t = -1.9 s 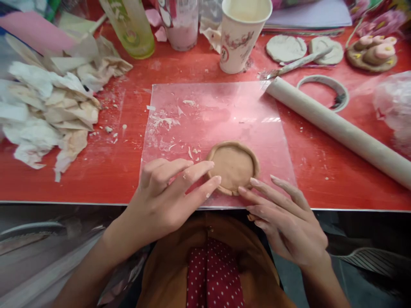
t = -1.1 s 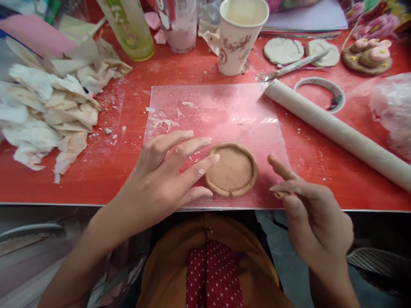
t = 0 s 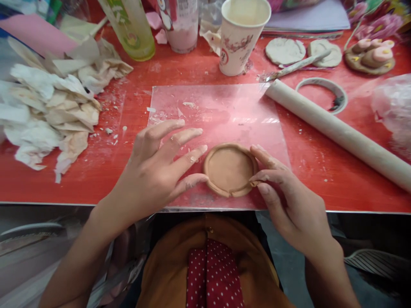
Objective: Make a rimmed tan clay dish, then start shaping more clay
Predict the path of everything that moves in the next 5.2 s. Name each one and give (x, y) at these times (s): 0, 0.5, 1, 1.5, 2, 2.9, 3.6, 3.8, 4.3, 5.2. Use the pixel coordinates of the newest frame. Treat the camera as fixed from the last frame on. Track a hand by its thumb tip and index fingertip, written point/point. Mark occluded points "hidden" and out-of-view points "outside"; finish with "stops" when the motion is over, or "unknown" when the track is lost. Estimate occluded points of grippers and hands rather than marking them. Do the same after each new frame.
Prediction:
small bit of tan clay: (254, 183) (251, 183) (256, 234) (249, 228) (274, 188) (252, 172) (255, 183) (258, 190) (263, 228) (250, 224)
left hand: (202, 179)/(208, 152) (212, 202)/(216, 156) (214, 221)/(221, 179) (222, 225)/(225, 187) (216, 174)/(229, 145) (210, 172)/(217, 154) (201, 183)/(210, 165) (197, 194)/(209, 174) (200, 214)/(219, 189) (203, 218)/(214, 181)
right hand: (256, 188)/(250, 184) (253, 187)/(248, 184) (256, 235)/(246, 233) (252, 230)/(242, 228) (270, 195)/(264, 192) (253, 173)/(247, 175) (255, 185)/(249, 186) (256, 190)/(248, 191) (260, 230)/(253, 228) (255, 223)/(248, 226)

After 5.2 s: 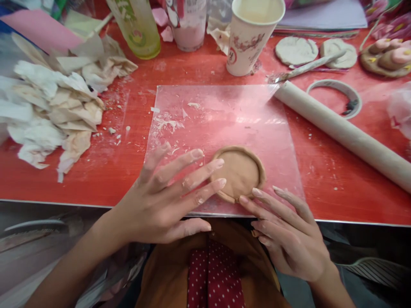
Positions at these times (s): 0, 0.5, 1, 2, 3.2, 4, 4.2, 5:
small bit of tan clay: (255, 233) (246, 235) (240, 233) hidden hidden (276, 160) stops
left hand: (206, 224)/(219, 187) (201, 203)/(215, 175) (207, 193)/(216, 165) unknown
right hand: (260, 232)/(252, 234) (250, 235)/(245, 236) (245, 235)/(239, 234) (263, 268)/(249, 263) (317, 210)/(323, 205) (290, 167)/(292, 143) (295, 168)/(298, 146) (307, 172)/(302, 160)

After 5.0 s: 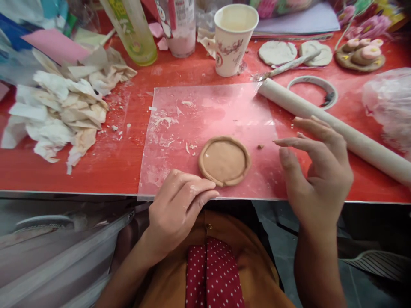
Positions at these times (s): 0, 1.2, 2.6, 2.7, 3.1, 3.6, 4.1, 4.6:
left hand: (212, 191)/(214, 187) (226, 191)/(233, 172) (213, 188)/(219, 179) (213, 188)/(218, 178) (217, 189)/(219, 174) (221, 188)/(226, 180) (219, 187)/(225, 180) (223, 189)/(225, 175)
right hand: (283, 153)/(278, 142) (241, 185)/(235, 187) (231, 195)/(226, 191) (230, 197)/(227, 185) (241, 192)/(241, 173) (242, 185)/(240, 163) (237, 195)/(235, 178) (236, 196)/(234, 181)

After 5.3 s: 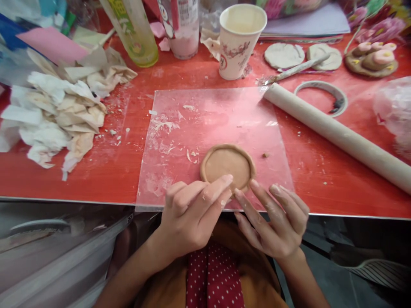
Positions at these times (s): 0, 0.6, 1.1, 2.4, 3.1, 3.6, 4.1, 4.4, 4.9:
left hand: (225, 204)/(231, 188) (220, 204)/(226, 188) (207, 201)/(220, 186) (212, 188)/(218, 138) (216, 194)/(224, 143) (209, 174)/(225, 142) (195, 159)/(216, 132) (195, 162)/(215, 138) (189, 163)/(215, 145)
right hand: (238, 211)/(236, 195) (235, 213)/(232, 195) (237, 213)/(241, 196) (275, 198)/(284, 157) (243, 188)/(247, 140) (238, 180)/(239, 134) (251, 173)/(259, 123) (250, 171)/(258, 123) (250, 171)/(256, 124)

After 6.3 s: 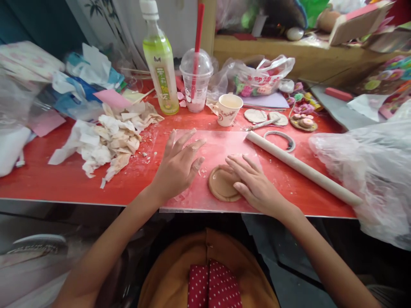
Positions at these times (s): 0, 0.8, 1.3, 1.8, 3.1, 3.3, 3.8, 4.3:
left hand: (203, 159)/(207, 143) (203, 160)/(206, 143) (202, 163)/(208, 148) (201, 170)/(215, 168) (191, 156)/(200, 153) stops
right hand: (230, 186)/(222, 162) (225, 192)/(218, 165) (226, 187)/(220, 162) (255, 147)/(250, 119) (230, 185)/(219, 163) (229, 185)/(219, 162) (229, 184)/(221, 161) (226, 189)/(218, 165)

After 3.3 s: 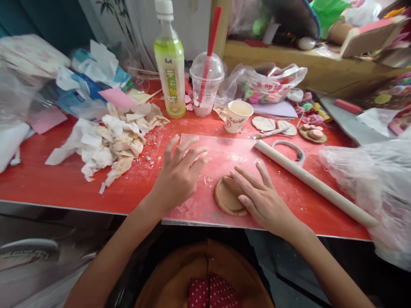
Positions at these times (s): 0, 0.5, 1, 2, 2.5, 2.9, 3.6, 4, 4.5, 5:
left hand: (199, 165)/(208, 162) (200, 166)/(208, 162) (199, 165)/(207, 163) (200, 167)/(207, 165) (220, 207)/(222, 176) (220, 207)/(224, 176) (222, 213)/(226, 175) (220, 216)/(222, 179) (219, 226)/(221, 188) (214, 229)/(227, 202)
right hand: (238, 198)/(229, 173) (237, 196)/(231, 172) (234, 202)/(227, 176) (234, 198)/(226, 173) (243, 187)/(234, 167) (247, 187)/(237, 166) (253, 193)/(247, 168) (261, 213)/(258, 183) (259, 213)/(257, 184) (256, 220)/(259, 189)

